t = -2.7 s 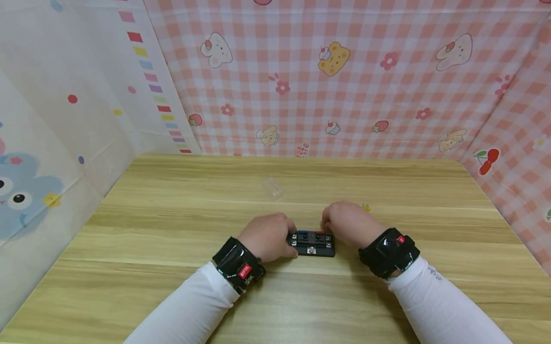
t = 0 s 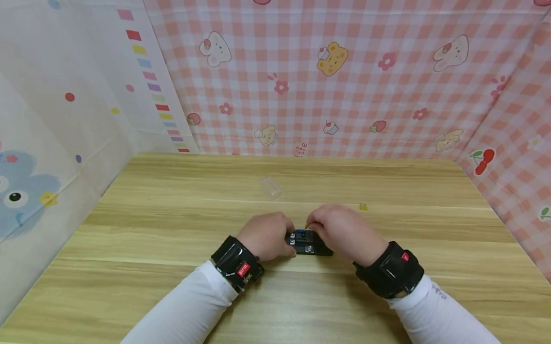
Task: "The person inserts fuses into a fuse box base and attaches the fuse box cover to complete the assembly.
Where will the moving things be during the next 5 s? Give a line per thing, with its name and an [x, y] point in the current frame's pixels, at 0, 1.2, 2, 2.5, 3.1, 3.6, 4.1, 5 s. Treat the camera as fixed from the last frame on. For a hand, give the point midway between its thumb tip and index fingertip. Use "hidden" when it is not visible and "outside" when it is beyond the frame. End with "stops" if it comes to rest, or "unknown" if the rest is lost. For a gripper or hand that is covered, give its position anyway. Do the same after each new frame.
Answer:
right hand: [306, 227] [300, 235] [300, 237] stops

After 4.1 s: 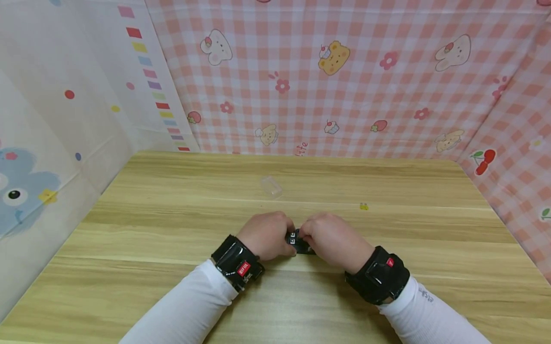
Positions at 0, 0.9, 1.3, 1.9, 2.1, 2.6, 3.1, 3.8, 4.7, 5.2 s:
right hand: [299, 238] [301, 239] [301, 239] [300, 238] [300, 239] [300, 239] [301, 240] [301, 239] [324, 212] [340, 205]

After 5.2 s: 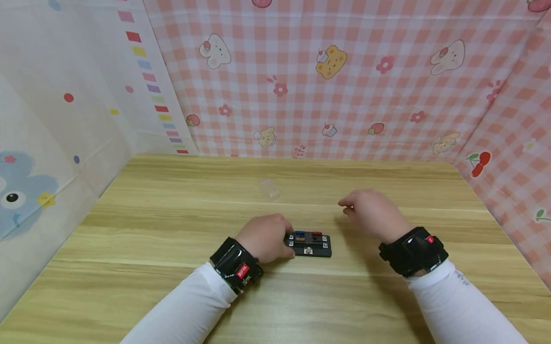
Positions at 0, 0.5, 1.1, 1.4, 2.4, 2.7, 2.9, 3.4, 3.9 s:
right hand: [338, 206] [353, 200] [358, 205] [357, 206] [358, 212] stops

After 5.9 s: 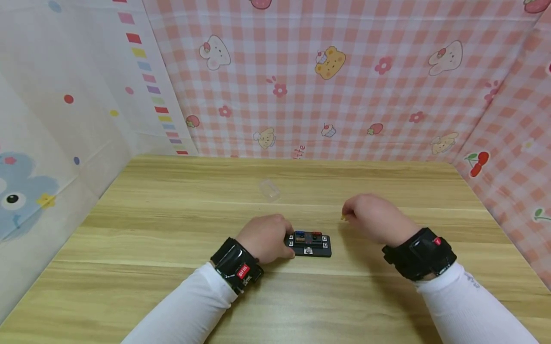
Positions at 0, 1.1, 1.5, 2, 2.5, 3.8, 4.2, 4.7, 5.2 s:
yellow blade fuse: [344, 218] [324, 232] [320, 234] [318, 237] [317, 237] [316, 239] [316, 239] hidden hidden
right hand: [340, 216] [322, 230] [318, 233] [316, 236] [315, 237] stops

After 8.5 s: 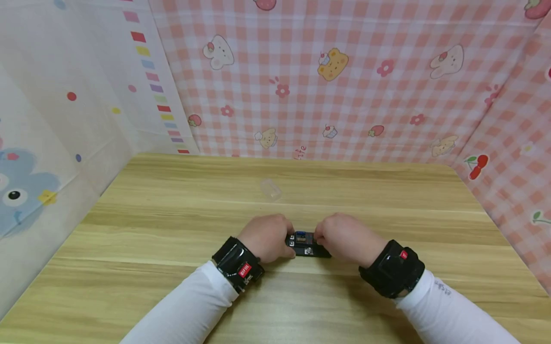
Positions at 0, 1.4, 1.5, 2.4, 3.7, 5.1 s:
clear plastic fuse box cover: [271, 188] [271, 188] [271, 188] [271, 190] [295, 210] [308, 232]
right hand: [316, 241] [279, 187] [277, 190] [281, 195] [304, 205] [314, 232]

